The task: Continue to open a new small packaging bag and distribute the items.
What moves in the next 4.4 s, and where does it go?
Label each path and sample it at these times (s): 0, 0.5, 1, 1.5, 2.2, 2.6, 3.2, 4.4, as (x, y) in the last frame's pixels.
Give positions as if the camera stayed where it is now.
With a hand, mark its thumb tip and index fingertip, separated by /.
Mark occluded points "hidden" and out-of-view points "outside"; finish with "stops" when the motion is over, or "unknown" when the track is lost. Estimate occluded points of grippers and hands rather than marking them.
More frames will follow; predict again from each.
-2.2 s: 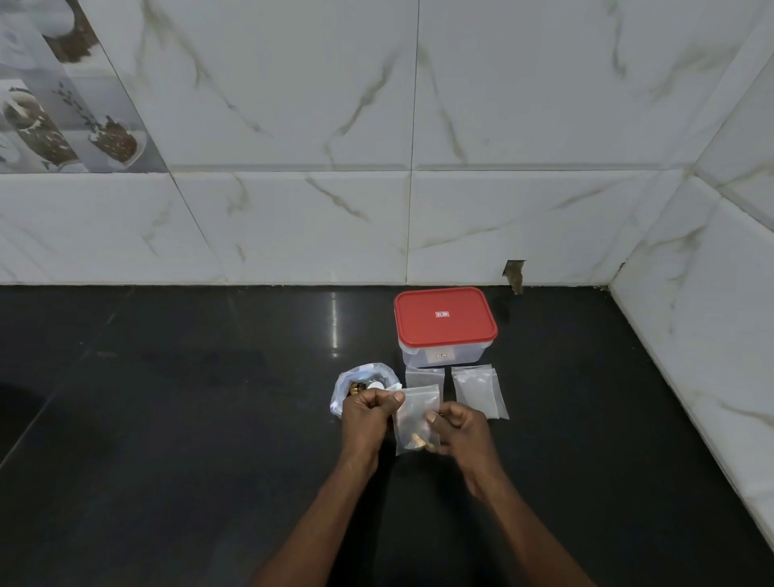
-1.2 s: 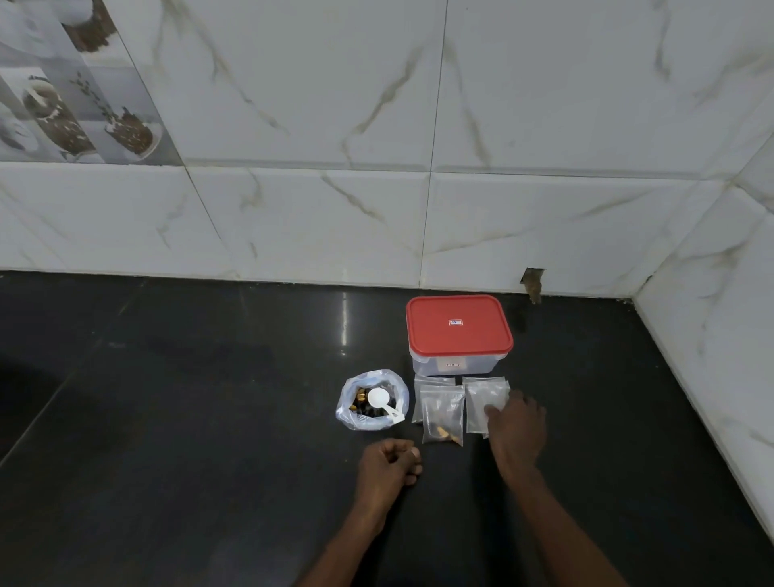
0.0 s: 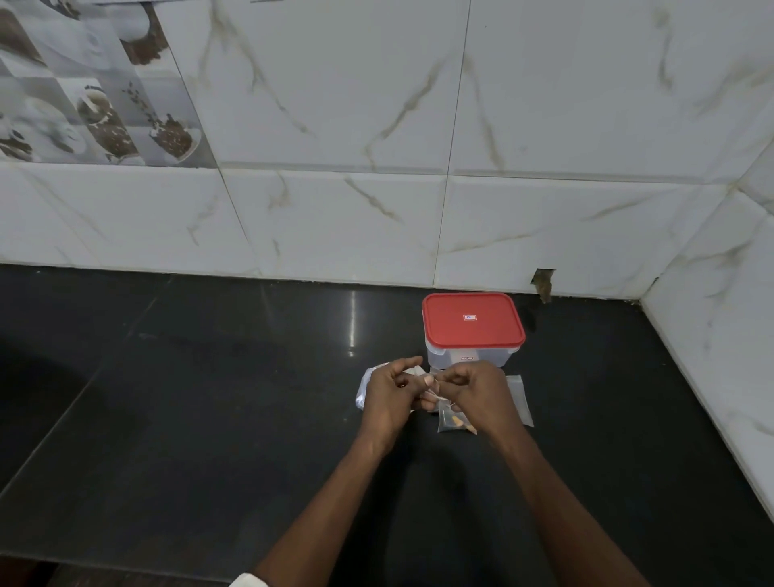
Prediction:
small clear zip bag: (422, 382) (408, 375) (370, 373) (351, 386) (359, 388) (358, 386) (371, 389) (361, 388)
white plastic scoop: (401, 386) (401, 386) (401, 386) (399, 388) (396, 381) (395, 384) (407, 362) (394, 390)
left hand: (423, 382)/(418, 363) (425, 388)/(401, 356) (388, 376)/(373, 355) (362, 385)/(355, 370) (362, 385)/(369, 373) (366, 381)/(372, 374) (381, 392)/(371, 378) (374, 382)/(372, 372)
right hand: (432, 382)/(434, 385) (434, 364)/(426, 366) (391, 357)/(393, 360) (415, 397)/(420, 393) (394, 408)/(394, 405) (408, 393)/(404, 397) (426, 375)/(420, 375) (403, 413)/(404, 411)

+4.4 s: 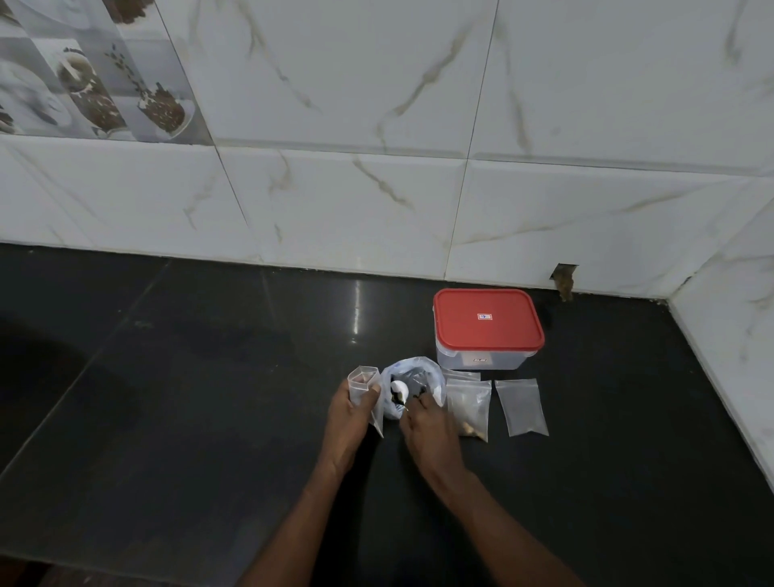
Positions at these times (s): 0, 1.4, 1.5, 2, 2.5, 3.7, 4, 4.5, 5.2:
small clear zip bag: (366, 395) (361, 401) (362, 401) (356, 400) (358, 400) (369, 400) (367, 415) (377, 412) (378, 409)
white plastic scoop: (400, 393) (414, 397) (408, 396) (410, 397) (420, 397) (419, 379) (419, 395) (413, 395) (386, 384)
left hand: (380, 386)/(378, 374) (376, 391)/(374, 386) (377, 390)/(376, 391) (369, 388)/(368, 385) (381, 398)/(366, 386) (382, 402)/(370, 383) (376, 414)/(372, 397) (385, 413)/(384, 395) (389, 412)/(378, 396)
right hand: (410, 418)/(411, 417) (435, 405)/(430, 413) (419, 406)/(417, 418) (431, 405)/(424, 412) (440, 407)/(435, 411) (436, 401)/(431, 399) (431, 433)/(430, 423) (434, 401)/(428, 407) (412, 416)/(406, 412)

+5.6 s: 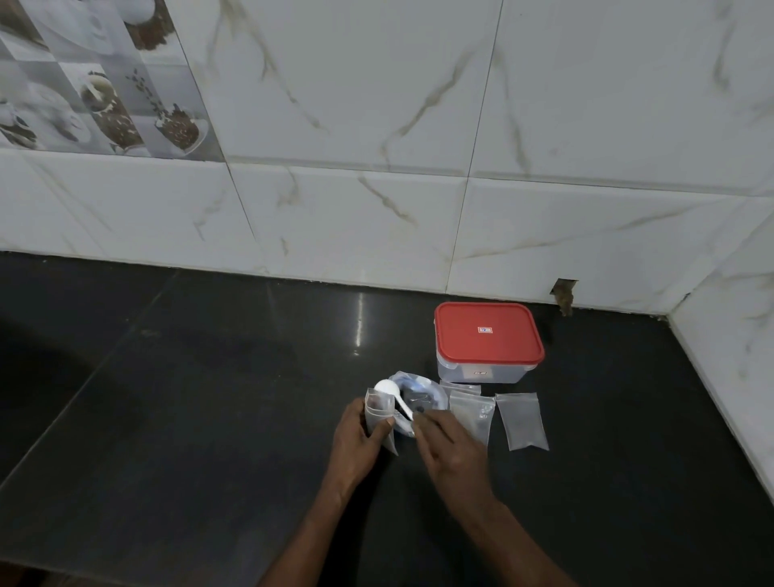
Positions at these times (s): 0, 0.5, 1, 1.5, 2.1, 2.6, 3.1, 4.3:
small clear zip bag: (381, 418) (398, 427) (434, 433) (451, 436) (467, 455) (466, 469) (459, 463) (449, 452)
white plastic scoop: (392, 392) hidden hidden hidden (420, 412) stops
left hand: (391, 418)/(379, 402) (411, 420)/(397, 409) (438, 440)/(432, 422) (435, 428)/(434, 437) (446, 426)/(447, 433) (444, 437)/(443, 444) (440, 434)/(436, 441) (444, 428)/(444, 432)
right hand: (426, 419)/(422, 410) (408, 414)/(409, 411) (454, 402)/(450, 395) (463, 415)/(461, 419) (463, 426)/(460, 423) (452, 437)/(452, 438) (449, 436)/(450, 436) (456, 433)/(452, 432)

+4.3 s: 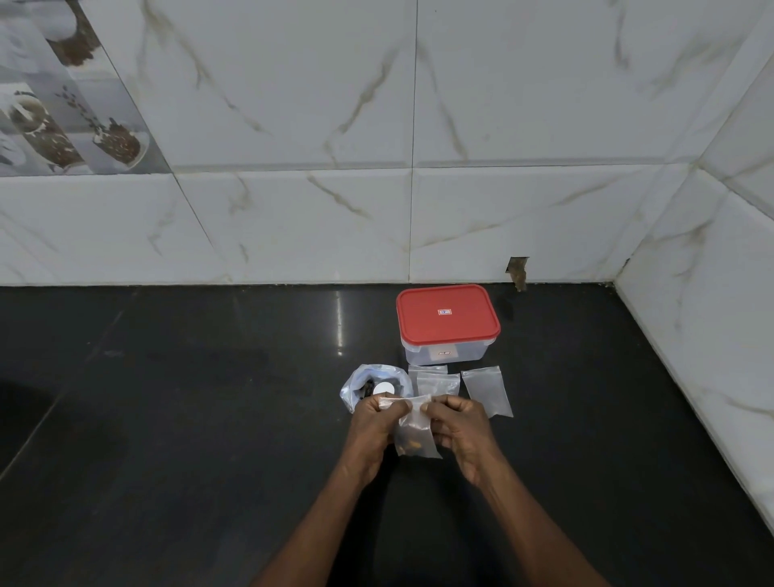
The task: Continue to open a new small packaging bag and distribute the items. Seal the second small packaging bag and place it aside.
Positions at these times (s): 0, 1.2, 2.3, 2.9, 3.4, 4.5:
small clear zip bag: (414, 426) (426, 425) (442, 404) stops
small clear zip bag: (486, 392) (486, 392) (486, 392) (480, 399) (450, 396) (399, 393)
left hand: (410, 406)/(411, 410) (414, 409)/(415, 414) (460, 481)/(451, 441) (448, 453)/(454, 446) (445, 391)/(446, 395) (391, 385)/(396, 365)
right hand: (421, 409)/(418, 409) (440, 403)/(438, 410) (500, 403)/(506, 394) (495, 403)/(493, 395) (462, 411)/(466, 409) (421, 381)/(414, 374)

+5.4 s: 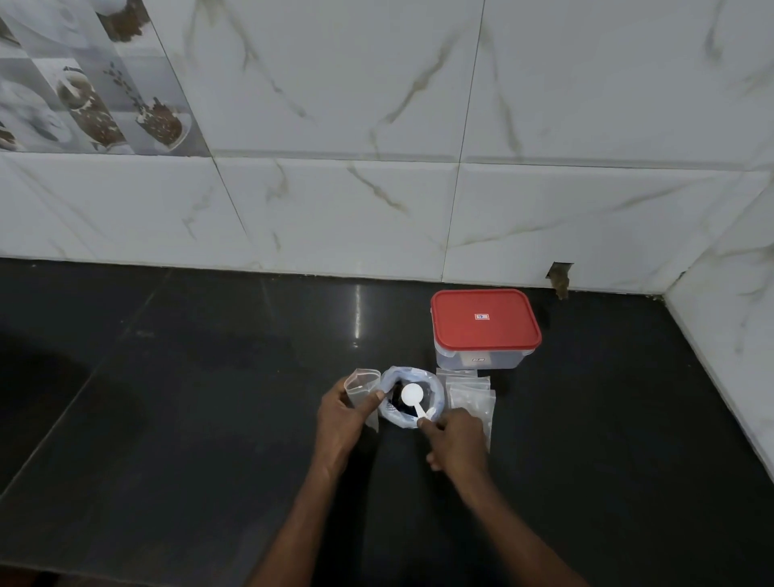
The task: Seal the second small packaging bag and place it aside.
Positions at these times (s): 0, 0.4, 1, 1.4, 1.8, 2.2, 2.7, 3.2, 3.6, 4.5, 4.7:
small clear zip bag: (364, 396) (367, 405) (374, 401) (383, 402) (384, 403) (376, 405) (384, 403) (374, 407) (382, 404) (383, 425) (390, 426)
white plastic scoop: (415, 398) (422, 389) (424, 394) (415, 370) (391, 384) (425, 392) (414, 400) (419, 393) (394, 381) (424, 401) (421, 410)
left hand: (382, 394)/(375, 377) (378, 393)/(379, 386) (385, 392)/(385, 380) (401, 405)/(387, 386) (407, 408)/(389, 386) (395, 402)/(385, 390) (399, 399)/(402, 389) (390, 406)/(389, 392) (400, 409)/(391, 388) (399, 418)/(399, 410) (402, 421)/(408, 413)
right hand: (421, 418)/(429, 437) (417, 440)/(423, 423) (445, 402)/(437, 411) (442, 382)/(435, 393) (415, 422)/(410, 410) (434, 405)/(435, 411) (429, 407)/(426, 424) (443, 404)/(437, 412) (415, 400)/(416, 406) (440, 419)/(443, 419) (436, 414)/(438, 421)

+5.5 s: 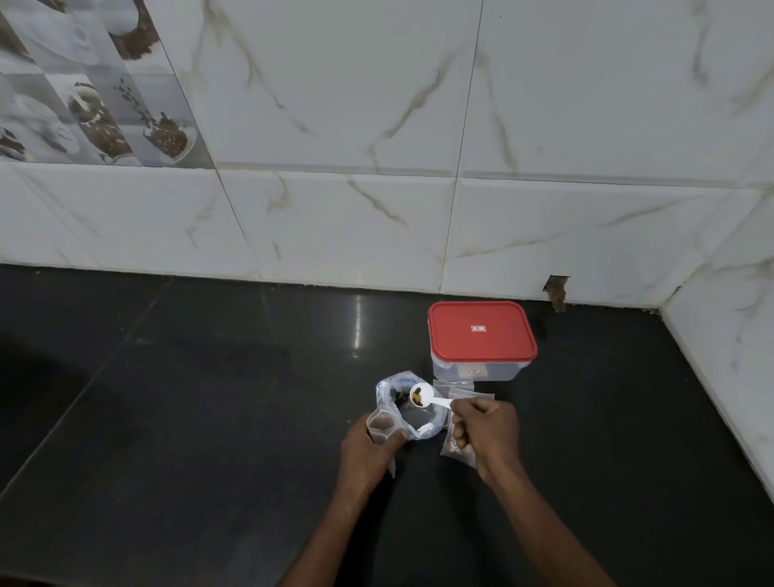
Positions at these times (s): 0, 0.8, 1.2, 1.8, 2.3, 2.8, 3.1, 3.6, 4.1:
small clear zip bag: (385, 434) (387, 432) (389, 425) (402, 418) (432, 441) (438, 437) (460, 447) (479, 452) (487, 462)
white plastic scoop: (427, 396) (394, 416) (406, 406) (414, 412) (420, 417) stops
left hand: (406, 432)/(399, 423) (410, 428)/(405, 431) (413, 431)/(403, 423) (415, 422)/(409, 430) (430, 453)/(415, 419) (442, 446)/(440, 437) (457, 439)/(455, 439) (465, 432)/(464, 438) (471, 438)/(469, 444)
right hand: (453, 406)/(448, 418) (425, 446)/(418, 442) (432, 428)/(428, 434) (413, 416)/(410, 411) (448, 436)/(445, 438) (473, 417)/(473, 387) (472, 430)/(471, 426) (479, 427)/(476, 429) (475, 437)/(473, 436)

